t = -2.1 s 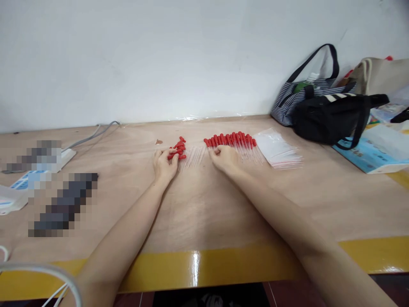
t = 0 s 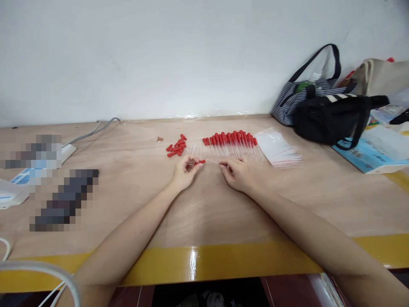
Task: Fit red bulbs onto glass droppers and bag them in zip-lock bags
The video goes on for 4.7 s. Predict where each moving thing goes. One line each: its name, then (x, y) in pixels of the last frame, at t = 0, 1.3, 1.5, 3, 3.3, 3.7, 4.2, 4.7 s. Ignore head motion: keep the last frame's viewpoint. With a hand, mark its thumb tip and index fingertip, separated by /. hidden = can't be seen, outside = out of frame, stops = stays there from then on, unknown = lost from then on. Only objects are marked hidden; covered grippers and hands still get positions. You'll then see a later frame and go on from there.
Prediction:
red rubber bulb: (200, 162) (204, 172) (203, 167) hidden hidden hidden hidden hidden
red rubber bulb: hidden hidden hidden (169, 150) (198, 159) (200, 162) (203, 170) (203, 172)
clear glass dropper tube: hidden hidden hidden hidden (220, 158) (217, 163) (215, 170) (216, 172)
left hand: (202, 164)/(197, 163) (209, 173)/(211, 171) (206, 169)/(208, 163) (172, 152)/(173, 150) (197, 161)/(201, 158) (203, 164)/(204, 162) (206, 170)/(206, 170) (208, 175)/(208, 174)
right hand: (223, 167)/(218, 166) (221, 170)/(221, 173) (221, 169)/(221, 170) (203, 153)/(203, 155) (223, 163)/(219, 161) (223, 166)/(216, 164) (222, 170)/(219, 171) (221, 171)/(218, 175)

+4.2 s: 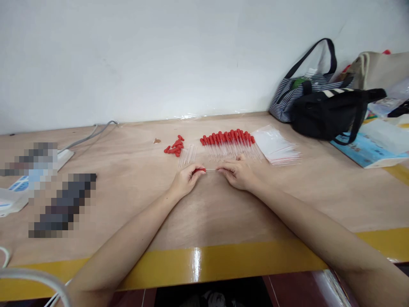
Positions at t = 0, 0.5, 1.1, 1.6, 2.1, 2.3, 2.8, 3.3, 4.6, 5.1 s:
red rubber bulb: (201, 171) (202, 173) (203, 160) (204, 142) hidden hidden hidden hidden hidden hidden
clear glass dropper tube: (213, 170) (214, 172) (214, 166) (207, 148) hidden hidden hidden hidden hidden hidden
red rubber bulb: hidden hidden hidden hidden (170, 151) (171, 151) (181, 155) (173, 152) (200, 168) (202, 173)
clear glass dropper tube: hidden hidden hidden hidden hidden hidden (203, 152) (223, 152) (212, 167) (212, 171)
left hand: (204, 171)/(205, 170) (207, 175)/(207, 175) (194, 162)/(192, 153) (174, 156)/(175, 150) (172, 154)/(174, 151) (174, 154)/(175, 152) (183, 157)/(183, 156) (175, 154)/(175, 150) (202, 169)/(205, 170) (205, 175)/(206, 175)
right hand: (220, 169)/(217, 171) (219, 171)/(217, 174) (217, 167)/(219, 171) (205, 146)/(208, 151) (198, 152)/(203, 156) (195, 156)/(199, 158) (201, 158)/(204, 159) (225, 158)/(222, 154) (219, 166)/(216, 169) (220, 167)/(219, 171)

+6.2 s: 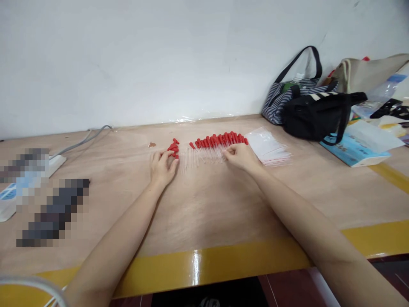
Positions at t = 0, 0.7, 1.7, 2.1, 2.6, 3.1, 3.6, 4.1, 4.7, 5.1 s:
red rubber bulb: hidden (169, 155) (174, 158) (195, 167) (196, 170) (198, 175) (198, 176) (198, 165) (220, 141) hidden
clear glass dropper tube: hidden hidden (205, 155) (214, 165) (210, 171) (210, 173) (210, 175) (210, 169) (224, 148) hidden
left hand: (177, 159)/(174, 153) (177, 159)/(179, 158) (173, 159)/(177, 154) (199, 170)/(199, 168) (199, 171)/(200, 170) (202, 176)/(203, 176) (203, 178)/(203, 177) (194, 169)/(192, 157) (181, 161)/(179, 160) (182, 161)/(177, 161)
right hand: (224, 153)/(226, 157) (202, 162)/(205, 163) (210, 159)/(209, 160) (223, 167)/(216, 167) (217, 171)/(213, 174) (219, 171)/(215, 173) (217, 173)/(219, 179) (218, 172)/(215, 177) (222, 146)/(225, 150) (201, 154)/(203, 157)

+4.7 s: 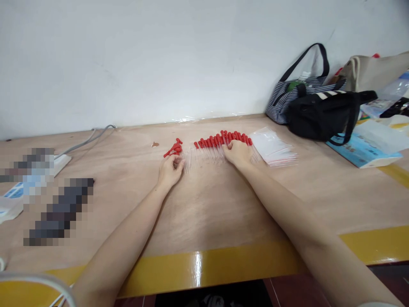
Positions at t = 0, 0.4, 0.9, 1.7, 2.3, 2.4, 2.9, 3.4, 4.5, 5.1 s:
red rubber bulb: hidden (167, 155) (167, 156) (194, 159) (195, 164) (195, 164) (198, 173) (201, 177) (210, 139) hidden
clear glass dropper tube: hidden hidden (199, 155) (215, 163) (210, 167) (210, 168) (212, 172) (213, 175) (215, 147) hidden
left hand: (184, 161)/(182, 160) (185, 160)/(181, 160) (170, 157)/(169, 154) (191, 164)/(191, 158) (198, 166)/(199, 162) (197, 166)/(199, 164) (201, 174)/(203, 174) (204, 180)/(206, 178) (176, 159)/(177, 151) (176, 160)/(181, 150)
right hand: (226, 145)/(229, 150) (204, 154)/(207, 156) (201, 160)/(201, 160) (222, 167)/(215, 165) (218, 172)/(210, 170) (217, 173)/(210, 171) (220, 172)/(215, 174) (219, 174)/(220, 178) (214, 146)/(215, 152) (199, 152)/(202, 156)

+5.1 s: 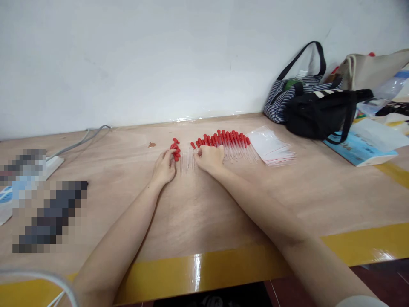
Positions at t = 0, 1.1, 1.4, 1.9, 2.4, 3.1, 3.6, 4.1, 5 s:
red rubber bulb: (173, 153) (170, 155) (195, 166) (195, 168) (198, 176) (199, 178) (206, 144) (199, 143) hidden
clear glass dropper tube: hidden (216, 160) (209, 167) (208, 169) (209, 175) (210, 177) (211, 151) hidden hidden
left hand: (173, 161)/(178, 150) (174, 158)/(173, 151) (194, 169)/(198, 164) (197, 170)/(198, 166) (200, 178)/(203, 177) (204, 180)/(205, 179) (175, 158)/(174, 150) (179, 159)/(179, 154) (165, 160)/(171, 156)
right hand: (197, 152)/(200, 156) (220, 167)/(217, 165) (218, 170)/(211, 167) (213, 175)/(209, 174) (216, 174)/(211, 174) (214, 175)/(215, 181) (210, 153)/(211, 159) (198, 147)/(203, 151) (193, 159)/(195, 161)

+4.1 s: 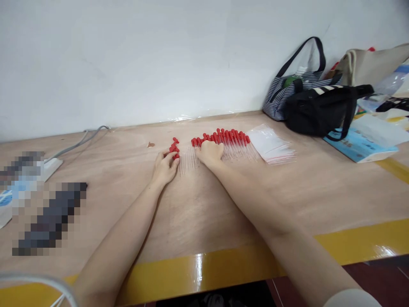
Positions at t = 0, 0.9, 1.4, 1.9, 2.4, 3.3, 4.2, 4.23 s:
red rubber bulb: hidden (164, 157) (191, 166) (197, 169) (199, 174) (206, 149) hidden hidden
clear glass dropper tube: hidden (192, 156) (218, 160) (210, 169) (210, 172) (214, 158) hidden hidden
left hand: (178, 159)/(178, 154) (165, 160)/(171, 156) (193, 168)/(192, 159) (200, 172)/(201, 169) (203, 176)/(204, 176) (176, 157)/(174, 149) (176, 159)/(175, 156) (177, 159)/(174, 157)
right hand: (198, 146)/(203, 150) (192, 158)/(195, 160) (225, 165)/(220, 161) (218, 172)/(213, 172) (218, 170)/(211, 171) (215, 160)/(216, 164) (192, 156)/(194, 158) (192, 156)/(194, 159)

